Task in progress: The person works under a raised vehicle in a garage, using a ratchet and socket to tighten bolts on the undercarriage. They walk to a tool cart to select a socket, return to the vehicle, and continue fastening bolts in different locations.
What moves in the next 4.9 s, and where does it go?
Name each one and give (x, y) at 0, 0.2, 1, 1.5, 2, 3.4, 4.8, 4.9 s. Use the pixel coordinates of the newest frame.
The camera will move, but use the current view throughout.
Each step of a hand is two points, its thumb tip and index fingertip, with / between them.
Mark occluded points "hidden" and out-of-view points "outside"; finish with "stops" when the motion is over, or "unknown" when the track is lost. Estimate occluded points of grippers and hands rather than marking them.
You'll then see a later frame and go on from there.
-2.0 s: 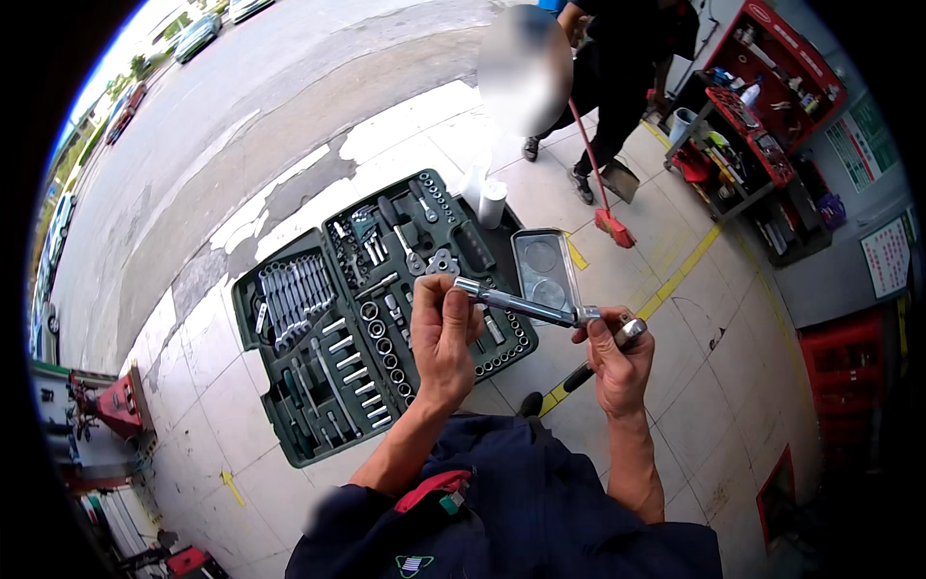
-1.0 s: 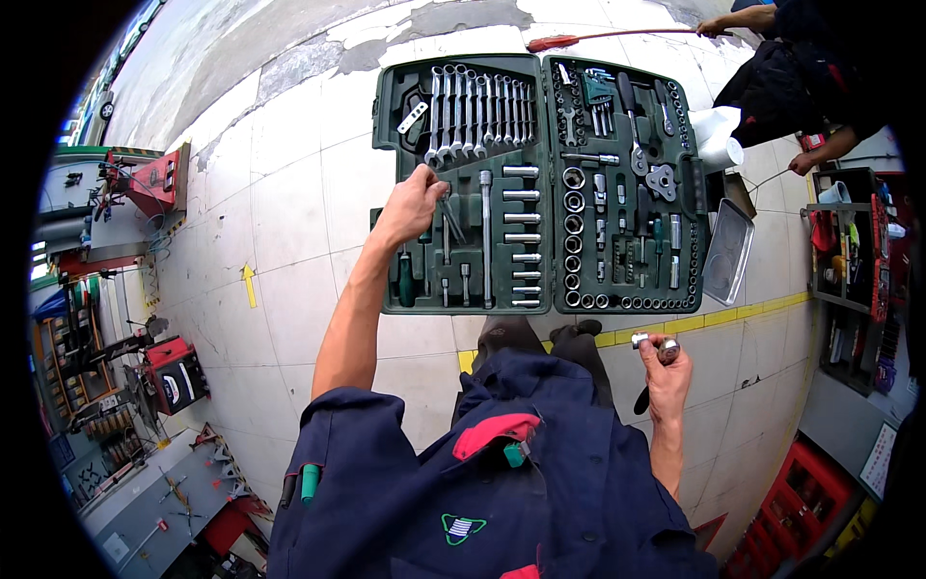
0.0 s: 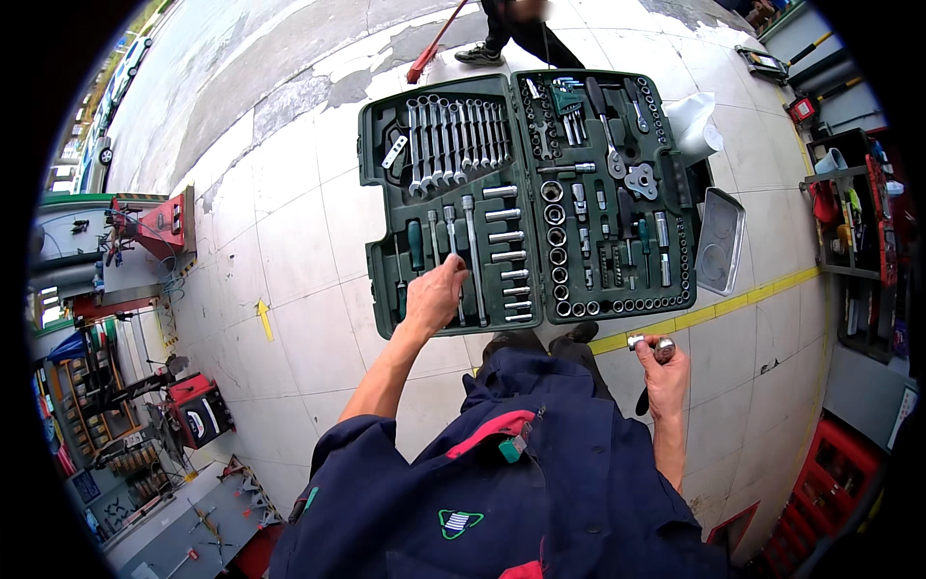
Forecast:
ratchet wrench with black grip: (658, 365) (660, 349) (630, 304) (698, 360) (747, 418) (826, 483) (817, 479) (816, 480)
short chrome extension bar: (462, 310) (462, 310) (548, 256) (725, 300) (799, 413) (839, 492) hidden hidden
chrome socket: (635, 343) (633, 331) (597, 274) (687, 253) (797, 365) (842, 476) (834, 459) (832, 459)
left hand: (462, 266)/(455, 264) (455, 325)/(448, 324) (545, 260)/(563, 254) (703, 290)/(704, 288) (790, 392)/(782, 388) (835, 475)/(836, 479) (817, 503)/(807, 508) (817, 502)/(807, 506)
right hand: (640, 342)/(641, 343) (639, 334)/(641, 336) (606, 283)/(606, 280) (719, 319)/(709, 318) (779, 397)/(769, 396) (828, 498)/(833, 488) (818, 489)/(812, 493) (818, 486)/(810, 493)

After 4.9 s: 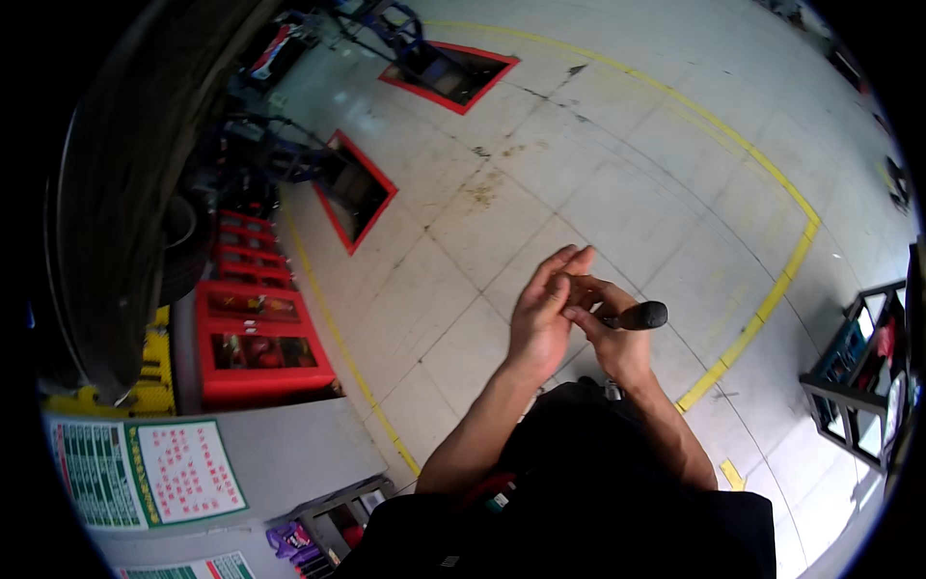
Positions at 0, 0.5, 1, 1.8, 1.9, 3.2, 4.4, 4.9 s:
ratchet wrench with black grip: (625, 318) (501, 298) (387, 242) (324, 130) (321, 128) (218, 127) (212, 121) (215, 97)
chrome socket: (612, 391) (498, 363) (379, 279) (321, 147) (319, 146) hidden hidden (231, 119)
dark metal washer: hidden hidden hidden (300, 144) (298, 141) hidden hidden (200, 116)
left hand: (564, 275)/(574, 248) (438, 298)/(446, 291) (355, 251)/(358, 241) (237, 167)/(238, 166) (230, 163)/(231, 163) (199, 123)/(197, 121) (199, 121)/(203, 116) (197, 121)/(202, 114)
right hand: (570, 311)/(578, 283) (454, 315)/(456, 304) (356, 253)/(360, 256) (303, 142)/(304, 144) (301, 140)/(302, 143) (203, 119)/(201, 117) stops

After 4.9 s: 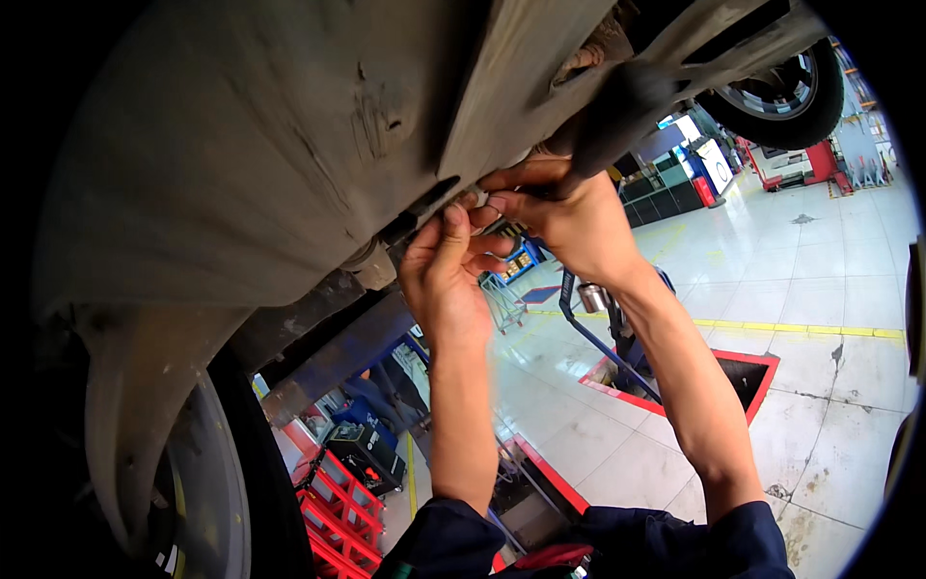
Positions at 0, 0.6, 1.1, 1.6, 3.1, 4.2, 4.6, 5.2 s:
ratchet wrench with black grip: (593, 152) (591, 279) (587, 210) (560, 255) (439, 313) (488, 281) (438, 285) (499, 246)
chrome socket: (593, 298) (566, 328) (543, 353) (520, 347) hidden (509, 356) (530, 350) (563, 340)
rusty bolt: (469, 201) (461, 216) (464, 209) (460, 214) (457, 212) (448, 215) (451, 213) hidden
left hand: (452, 203)/(475, 199) (443, 207)/(462, 229) (438, 211)/(466, 221) (443, 210)/(470, 238) (435, 207)/(438, 235) (435, 216)/(436, 233) (432, 213)/(437, 235) (439, 221)/(466, 219)
right hand: (508, 199)/(502, 190) (483, 222)/(495, 195) (468, 221)/(480, 206) (469, 226)/(482, 209) (460, 229)/(476, 207) (460, 239)/(464, 218) (455, 229)/(471, 219) (494, 241)/(486, 222)

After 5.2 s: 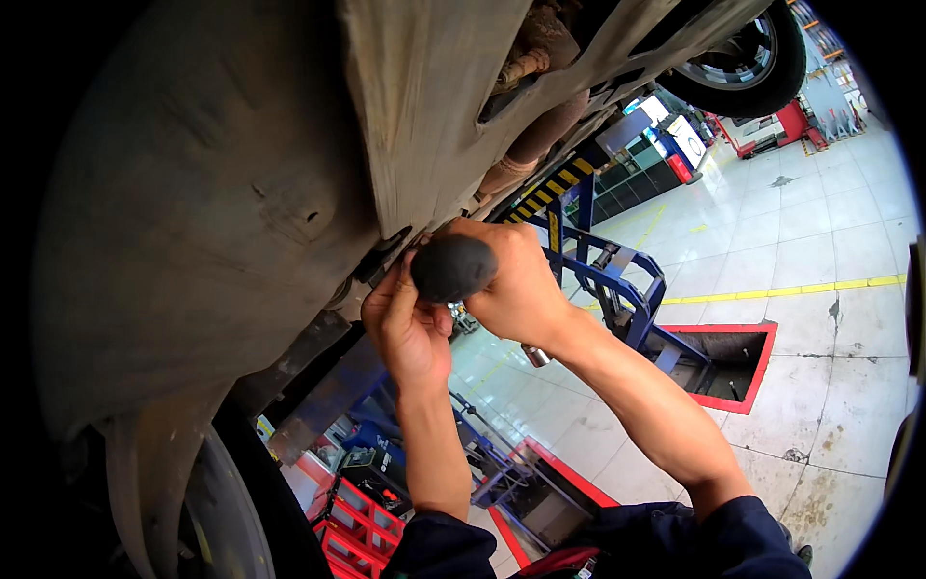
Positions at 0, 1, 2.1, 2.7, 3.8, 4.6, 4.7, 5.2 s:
ratchet wrench with black grip: (460, 272) (726, 398) (578, 252) (577, 264) (591, 262) (568, 238) (571, 250) (554, 345)
short chrome extension bar: hidden (679, 430) (453, 277) (448, 272) (465, 283) (466, 291) (461, 286) (461, 268)
chrome socket: (537, 355) (662, 424) (430, 252) (424, 253) (430, 250) (424, 254) (426, 254) (434, 252)
left hand: (398, 258)/(425, 250) (396, 261)/(422, 233) (418, 256)/(433, 232) (420, 259)/(435, 235) (415, 250)/(441, 233) (424, 249)/(440, 239) (421, 245)/(440, 236) (430, 252)/(444, 226)
right hand: (454, 268)/(444, 251) (687, 430)/(679, 428) (471, 274)/(460, 312) (466, 273)/(456, 309) (529, 316)/(501, 301) (480, 266)/(463, 302) (473, 272)/(468, 294) (478, 269)/(478, 277)

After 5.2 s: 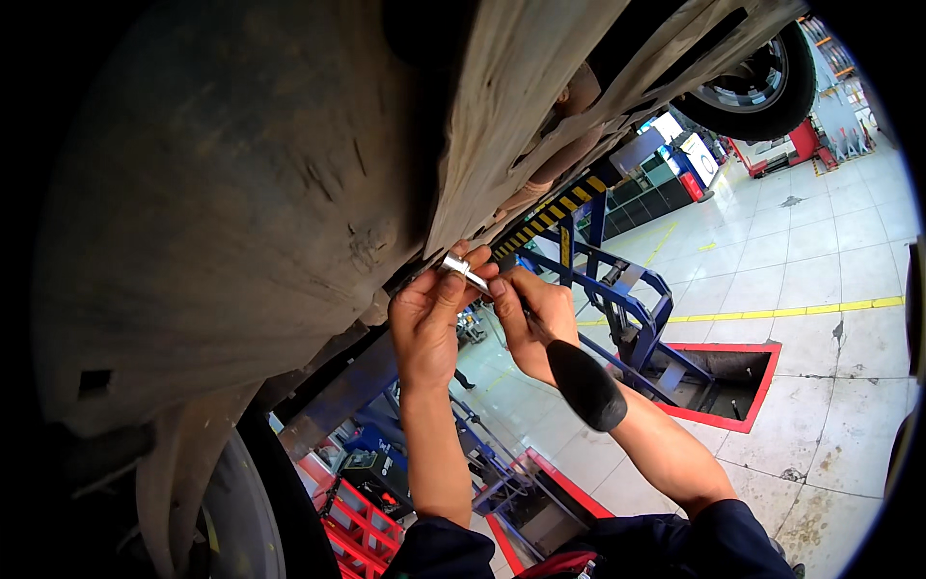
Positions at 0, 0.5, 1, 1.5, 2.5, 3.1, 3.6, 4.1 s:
ratchet wrench with black grip: (561, 358) (556, 366) (601, 358) (616, 497) hidden hidden hidden (870, 466)
short chrome extension bar: (479, 282) (490, 280) (526, 292) (707, 477) hidden hidden hidden (866, 491)
chrome socket: (454, 266) (464, 267) (502, 277) (692, 474) hidden hidden hidden (858, 491)
dark metal washer: hidden hidden hidden hidden hidden hidden (875, 469) (854, 485)
left hand: (452, 267)/(465, 242) (440, 268)/(465, 248) (476, 273)/(486, 255) (644, 443)/(651, 450) outside (817, 516)/(814, 522) (801, 519)/(798, 523) (827, 476)/(827, 482)
right hand: (495, 284)/(494, 291) (509, 285)/(514, 288) (549, 295)/(559, 306) (662, 485)/(673, 483) unknown

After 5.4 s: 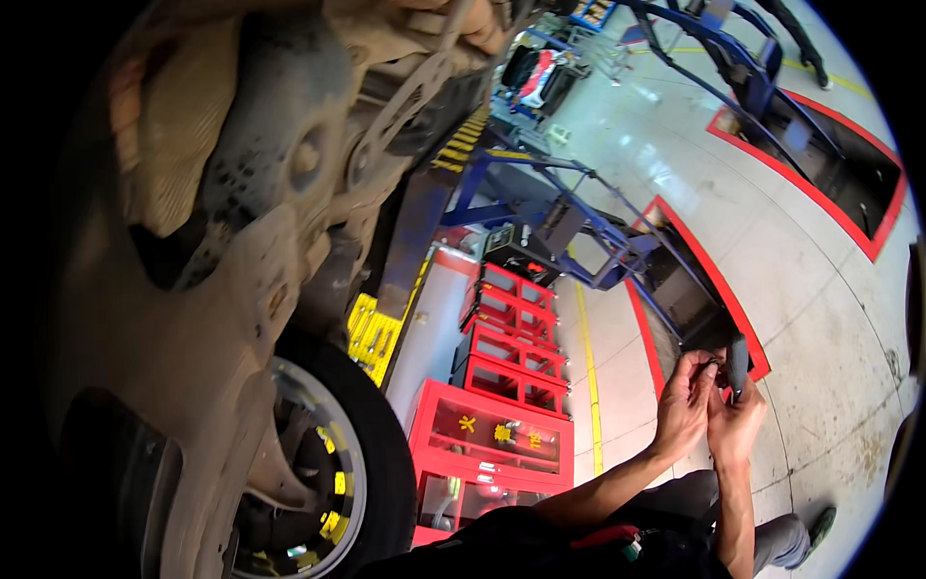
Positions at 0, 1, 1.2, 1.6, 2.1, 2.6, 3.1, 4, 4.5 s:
ratchet wrench with black grip: (735, 384) (338, 253) (338, 238) (340, 227) (336, 248) (335, 245) (333, 237) (344, 240) (331, 236)
short chrome extension bar: hidden hidden hidden hidden (351, 330) hidden hidden (350, 309) (352, 321)
rusty bolt: (713, 368) (293, 281) (298, 275) (298, 265) (298, 269) (297, 258) (300, 262) (304, 250) (304, 264)
dark metal washer: (718, 362) (239, 335) (246, 337) (251, 340) (261, 334) (265, 317) (273, 310) (270, 305) hidden
left hand: (715, 367)/(719, 360) (292, 298)/(283, 294) (300, 292)/(293, 291) (295, 288)/(316, 315) (289, 280)/(292, 265) (292, 271)/(297, 251) (292, 276)/(326, 259) (296, 275)/(325, 244) (298, 274)/(324, 242)
right hand: (717, 383)/(726, 374) (322, 292)/(315, 267) (322, 282)/(309, 265) (308, 278)/(307, 258) (309, 288)/(308, 268) (309, 283)/(301, 257) (314, 272)/(323, 259) (314, 272)/(315, 261) (302, 280)/(316, 268)

